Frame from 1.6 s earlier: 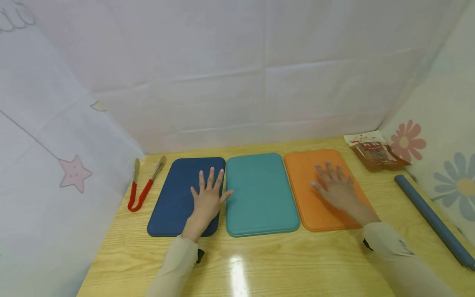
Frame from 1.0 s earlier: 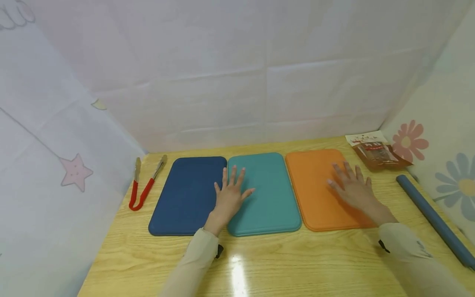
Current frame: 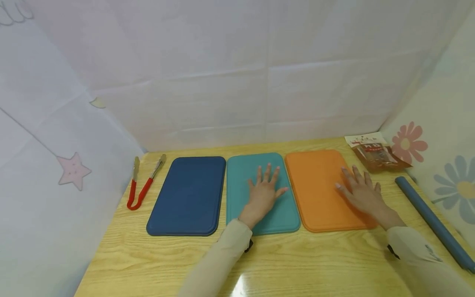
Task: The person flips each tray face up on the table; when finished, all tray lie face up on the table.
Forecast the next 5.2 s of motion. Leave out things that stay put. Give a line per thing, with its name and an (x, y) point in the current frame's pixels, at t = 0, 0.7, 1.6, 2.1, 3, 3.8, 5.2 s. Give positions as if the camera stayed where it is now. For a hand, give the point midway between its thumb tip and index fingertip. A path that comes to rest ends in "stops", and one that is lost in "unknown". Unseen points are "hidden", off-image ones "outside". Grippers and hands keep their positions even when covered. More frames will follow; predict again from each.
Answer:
orange tray: (328, 189) (328, 189) (328, 189) (331, 188) (333, 188) (339, 186) (329, 169)
left hand: (277, 178) (302, 182) (315, 192) (314, 193) (317, 195) (323, 218) (330, 202)

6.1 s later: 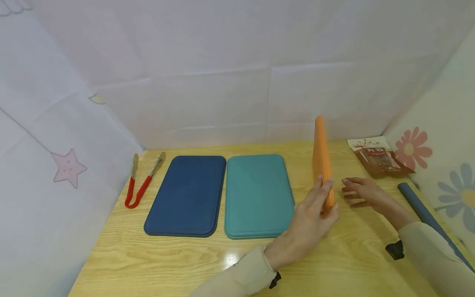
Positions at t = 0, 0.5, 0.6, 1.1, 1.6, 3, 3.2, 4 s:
orange tray: (322, 165) (323, 178) (324, 179) (329, 189) (336, 198) (344, 197) stops
left hand: (330, 192) (313, 183) (311, 183) (299, 172) (297, 187) (302, 197) (302, 195) (232, 193)
right hand: (338, 178) (333, 190) (333, 193) (343, 197) (358, 195) unknown

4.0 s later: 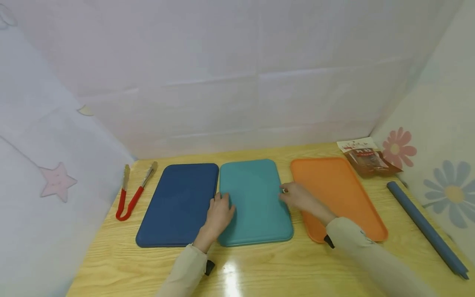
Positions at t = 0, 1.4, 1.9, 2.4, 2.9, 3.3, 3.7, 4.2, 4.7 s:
teal tray: (254, 202) (254, 198) (258, 198) (259, 196) (258, 193) (255, 189) (254, 185) (249, 183) (247, 187)
left hand: (225, 199) (224, 198) (231, 219) (239, 235) (242, 237) (246, 230) (246, 220) (244, 216) (233, 212)
right hand: (274, 190) (277, 178) (280, 174) (276, 166) (265, 158) (256, 154) (254, 153) (261, 163) (261, 192)

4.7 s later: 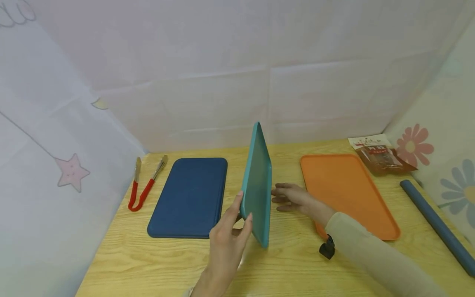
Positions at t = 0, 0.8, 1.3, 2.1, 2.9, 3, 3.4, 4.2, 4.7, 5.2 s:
teal tray: (258, 182) (257, 192) (263, 204) (269, 197) stops
left hand: (243, 206) (222, 193) (222, 189) (228, 188) (230, 191) (231, 192) (228, 191) (165, 193) stops
right hand: (269, 187) (275, 195) (285, 196) (294, 187) (296, 189) (296, 188) (291, 182) (229, 185) (209, 190) (209, 190)

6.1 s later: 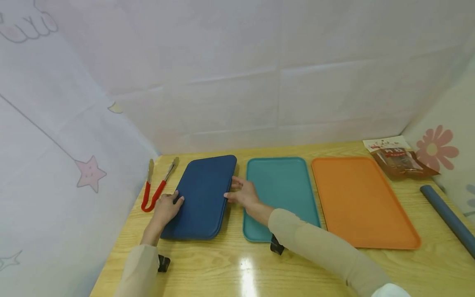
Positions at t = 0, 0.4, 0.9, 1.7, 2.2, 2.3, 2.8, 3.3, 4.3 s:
dark blue tray: (202, 198) (202, 198) (201, 196) (199, 189) (195, 191) (194, 191) (190, 195) (189, 192) (182, 202)
left hand: (173, 195) (175, 197) (173, 216) (174, 235) (174, 229) (171, 227) (168, 214) (155, 210) (130, 213)
right hand: (222, 185) (223, 182) (219, 174) (208, 161) (197, 154) (196, 154) (190, 155) (205, 184) (217, 203)

